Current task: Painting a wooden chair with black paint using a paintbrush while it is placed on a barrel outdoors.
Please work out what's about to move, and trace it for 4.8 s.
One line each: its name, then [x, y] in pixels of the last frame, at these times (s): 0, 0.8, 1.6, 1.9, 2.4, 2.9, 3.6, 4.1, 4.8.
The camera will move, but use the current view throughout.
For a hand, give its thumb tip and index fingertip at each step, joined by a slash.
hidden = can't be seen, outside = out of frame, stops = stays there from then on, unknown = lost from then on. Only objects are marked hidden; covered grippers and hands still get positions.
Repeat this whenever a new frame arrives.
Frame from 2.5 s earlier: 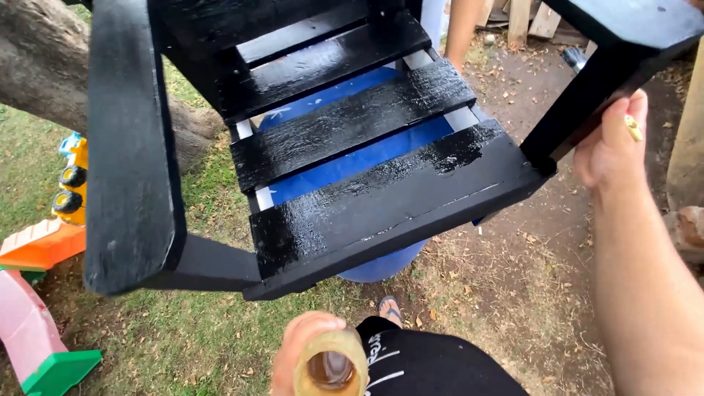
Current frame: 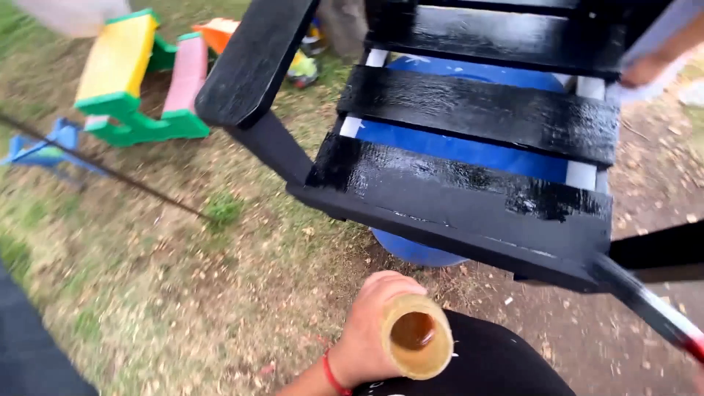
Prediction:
glass jar of varnish: [416, 334] [273, 289] [276, 283] [275, 279] [277, 278] [275, 272] stops
red-handled paintbrush: hidden [439, 152] [464, 161] [582, 181] [527, 188] [593, 201] [616, 215] [613, 194] [635, 210]
left hand: [436, 355]/[421, 298] [284, 300]/[291, 260] [283, 298]/[299, 261] [277, 293]/[301, 259] [284, 278]/[303, 261] [281, 283]/[302, 258] [276, 277]/[304, 261] [276, 282]/[305, 263] [279, 265]/[299, 262]

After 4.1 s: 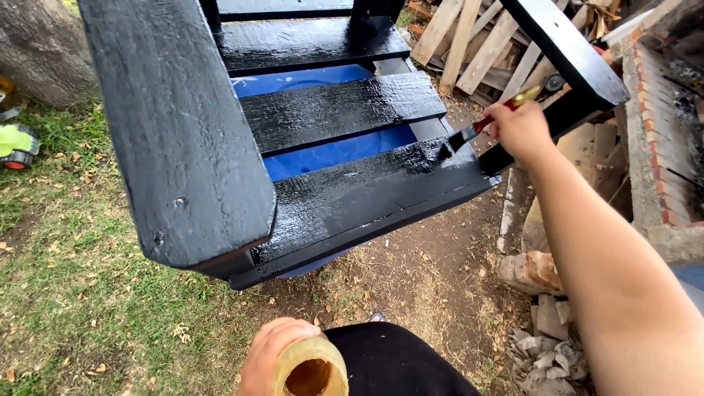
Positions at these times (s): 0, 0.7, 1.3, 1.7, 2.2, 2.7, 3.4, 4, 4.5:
glass jar of varnish: [311, 369] [309, 367] outside outside outside outside [408, 370] [322, 380] [319, 366]
red-handled paintbrush: [482, 124] [477, 130] [491, 150] [502, 166] [443, 125] [418, 137] [400, 138] [384, 124] [445, 130]
left hand: [326, 376]/[318, 333] [312, 358]/[317, 336] [313, 368]/[312, 352] [321, 376]/[323, 361] [333, 389]/[336, 371] [355, 370]/[348, 352] [411, 342]/[393, 327] [350, 369]/[323, 332] [340, 347]/[316, 317]
right hand: [486, 113]/[489, 133] [483, 110]/[490, 123] [532, 197]/[521, 201] [535, 166]/[524, 178] [467, 131]/[455, 135] [420, 124]/[412, 136] [396, 120]/[418, 145] [386, 112]/[379, 123] [446, 112]/[465, 138]

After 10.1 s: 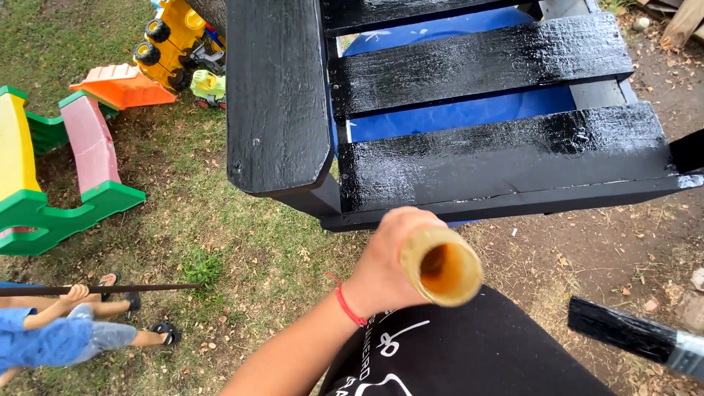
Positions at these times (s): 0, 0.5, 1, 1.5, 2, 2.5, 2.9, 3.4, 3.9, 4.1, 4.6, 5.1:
glass jar of varnish: [440, 264] [427, 265] [437, 289] [438, 295] [440, 277] [435, 238] [369, 269] [362, 311] stops
red-handled paintbrush: hidden hidden [529, 366] [522, 358] [542, 287] [581, 224] [502, 164] [478, 145] [605, 130] [475, 149] [598, 136] [431, 177]
left hand: [462, 292]/[446, 231] [440, 276]/[424, 226] [442, 277]/[429, 241] [437, 275]/[427, 244] [438, 262]/[424, 228] [449, 258]/[423, 209] [395, 289]/[367, 241] [389, 317]/[362, 276] [386, 319]/[362, 280] [390, 320]/[367, 279] [393, 326]/[370, 281] [390, 321]/[368, 277]

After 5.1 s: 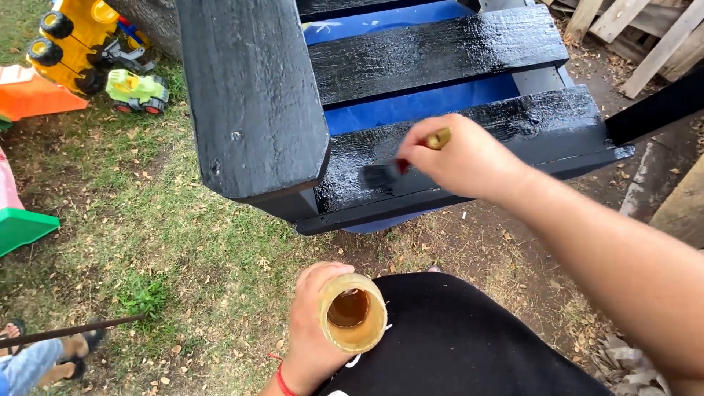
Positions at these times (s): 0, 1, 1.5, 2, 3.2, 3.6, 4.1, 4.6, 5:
red-handled paintbrush: [405, 162] [372, 184] [396, 187] [458, 164] [618, 110] [557, 128] [597, 116] [603, 90] [533, 77]
left hand: [377, 315]/[351, 273] [372, 326]/[338, 283] [369, 324]/[336, 285] [370, 318]/[344, 279] [379, 304]/[361, 264] [379, 306]/[366, 265] [377, 314]/[360, 267] [383, 314]/[366, 268] [373, 310]/[356, 271]
right hand: [408, 153]/[394, 173] [377, 185]/[369, 191] [400, 183]/[394, 194] [462, 157]/[457, 170] [612, 102]/[618, 112] [565, 111]/[565, 121] [603, 109]/[602, 113] [602, 81]/[606, 105] [544, 54]/[546, 69]

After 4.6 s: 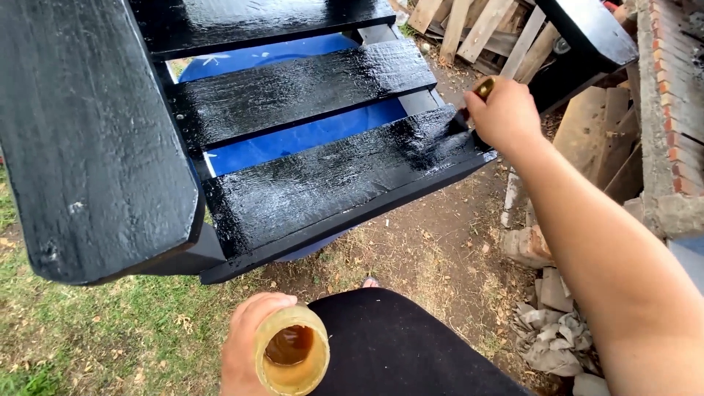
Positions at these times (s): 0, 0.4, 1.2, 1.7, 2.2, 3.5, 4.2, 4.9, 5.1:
glass jar of varnish: [290, 350] [283, 354] [254, 378] [270, 360] [272, 356] [277, 355] [286, 353] [288, 349] [290, 348]
red-handled paintbrush: [469, 107] [414, 100] [294, 133] [366, 146] [440, 144] [447, 162] [429, 175] [408, 173] [396, 187]
left hand: [317, 346]/[292, 302] [306, 345]/[281, 308] [276, 364]/[250, 332] [292, 352]/[267, 313] [300, 349]/[274, 309] [304, 354]/[280, 309] [310, 347]/[287, 308] [316, 341]/[285, 302] [317, 343]/[288, 301]
right hand: [467, 99]/[473, 118] [418, 80]/[423, 92] [293, 122]/[293, 127] [365, 132]/[369, 137] [443, 134]/[442, 144] [450, 150]/[451, 158] [426, 182]/[428, 179] [411, 175]/[408, 177] [401, 190]/[396, 193]

